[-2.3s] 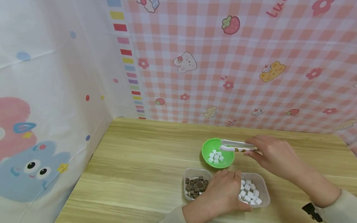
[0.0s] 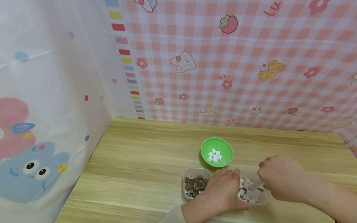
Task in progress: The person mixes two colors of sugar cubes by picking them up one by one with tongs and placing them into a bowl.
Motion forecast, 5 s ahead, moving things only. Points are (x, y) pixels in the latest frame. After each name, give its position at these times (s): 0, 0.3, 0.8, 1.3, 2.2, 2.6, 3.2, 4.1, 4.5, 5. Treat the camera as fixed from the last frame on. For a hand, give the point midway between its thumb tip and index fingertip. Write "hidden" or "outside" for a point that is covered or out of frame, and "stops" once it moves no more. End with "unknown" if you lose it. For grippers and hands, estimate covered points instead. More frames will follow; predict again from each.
white tongs: (257, 185) (261, 172) (248, 146) (239, 141) (265, 152) (269, 171) (256, 189) (250, 189) (250, 189) (260, 181)
white sugar cube: hidden (249, 175) (232, 148) (222, 160) stops
right hand: (265, 182) (267, 172) (253, 147) (242, 140) (267, 152) (268, 169) (259, 186) (258, 185) (259, 184) (265, 178)

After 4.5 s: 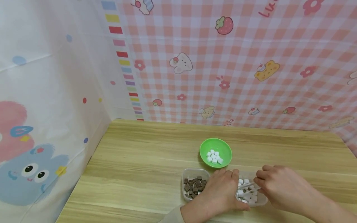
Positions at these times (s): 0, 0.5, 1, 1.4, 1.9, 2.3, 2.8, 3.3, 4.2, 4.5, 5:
white tongs: (249, 189) (258, 181) (259, 156) (243, 146) (247, 143) (259, 152) (266, 173) (257, 186) (251, 185) stops
white sugar cube: hidden (245, 184) (239, 158) (224, 147) (209, 150) stops
right hand: (257, 184) (263, 178) (266, 156) (247, 144) (250, 143) (261, 151) (269, 171) (261, 184) (257, 182) stops

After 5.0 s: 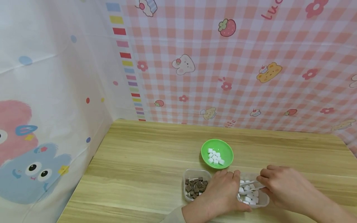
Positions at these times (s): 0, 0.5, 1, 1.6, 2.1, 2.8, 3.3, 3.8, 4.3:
white tongs: (251, 187) (259, 181) (256, 161) (242, 150) (252, 155) (266, 177) (255, 183) (250, 184) (251, 186)
white sugar cube: hidden (244, 184) (237, 161) (218, 154) stops
right hand: (258, 183) (261, 177) (262, 160) (244, 149) (254, 154) (270, 176) (263, 182) (258, 182) (258, 185)

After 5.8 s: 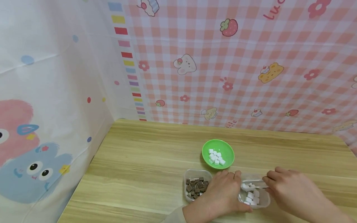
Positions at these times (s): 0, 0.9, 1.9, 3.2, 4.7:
white tongs: (255, 184) (250, 151) (268, 166) (252, 185) (252, 154)
white sugar cube: (244, 186) (231, 151) (218, 150) stops
white sugar cube: hidden hidden (247, 188) (246, 187) (234, 155)
right hand: (263, 180) (255, 151) (270, 165) (261, 179) (258, 154)

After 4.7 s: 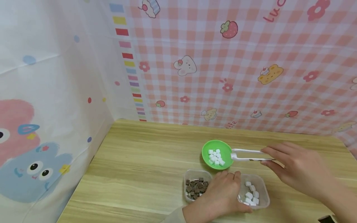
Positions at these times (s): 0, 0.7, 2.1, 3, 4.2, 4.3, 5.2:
white tongs: (252, 155) (245, 147) (258, 192) (252, 191) (262, 183) (266, 180) (247, 151)
white sugar cube: (234, 156) (218, 157) hidden hidden hidden hidden hidden
white sugar cube: hidden hidden hidden hidden (243, 185) (246, 182) (222, 163)
right hand: (257, 155) (248, 148) (260, 188) (258, 187) (269, 180) (272, 177) (250, 151)

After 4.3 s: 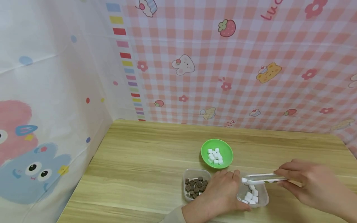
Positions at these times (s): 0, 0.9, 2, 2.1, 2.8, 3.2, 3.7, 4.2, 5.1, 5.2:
white tongs: (264, 178) (246, 150) (269, 175) (265, 179) (254, 188) (254, 183) (253, 188) (259, 182) (245, 155) (243, 154)
white sugar cube: (244, 180) (220, 162) hidden hidden hidden hidden hidden hidden hidden hidden
white sugar cube: hidden hidden hidden hidden hidden (244, 195) (243, 194) (245, 186) (226, 155) (225, 154)
right hand: (271, 176) (249, 150) (272, 173) (266, 176) (262, 184) (258, 180) (260, 185) (259, 179) (249, 155) (247, 154)

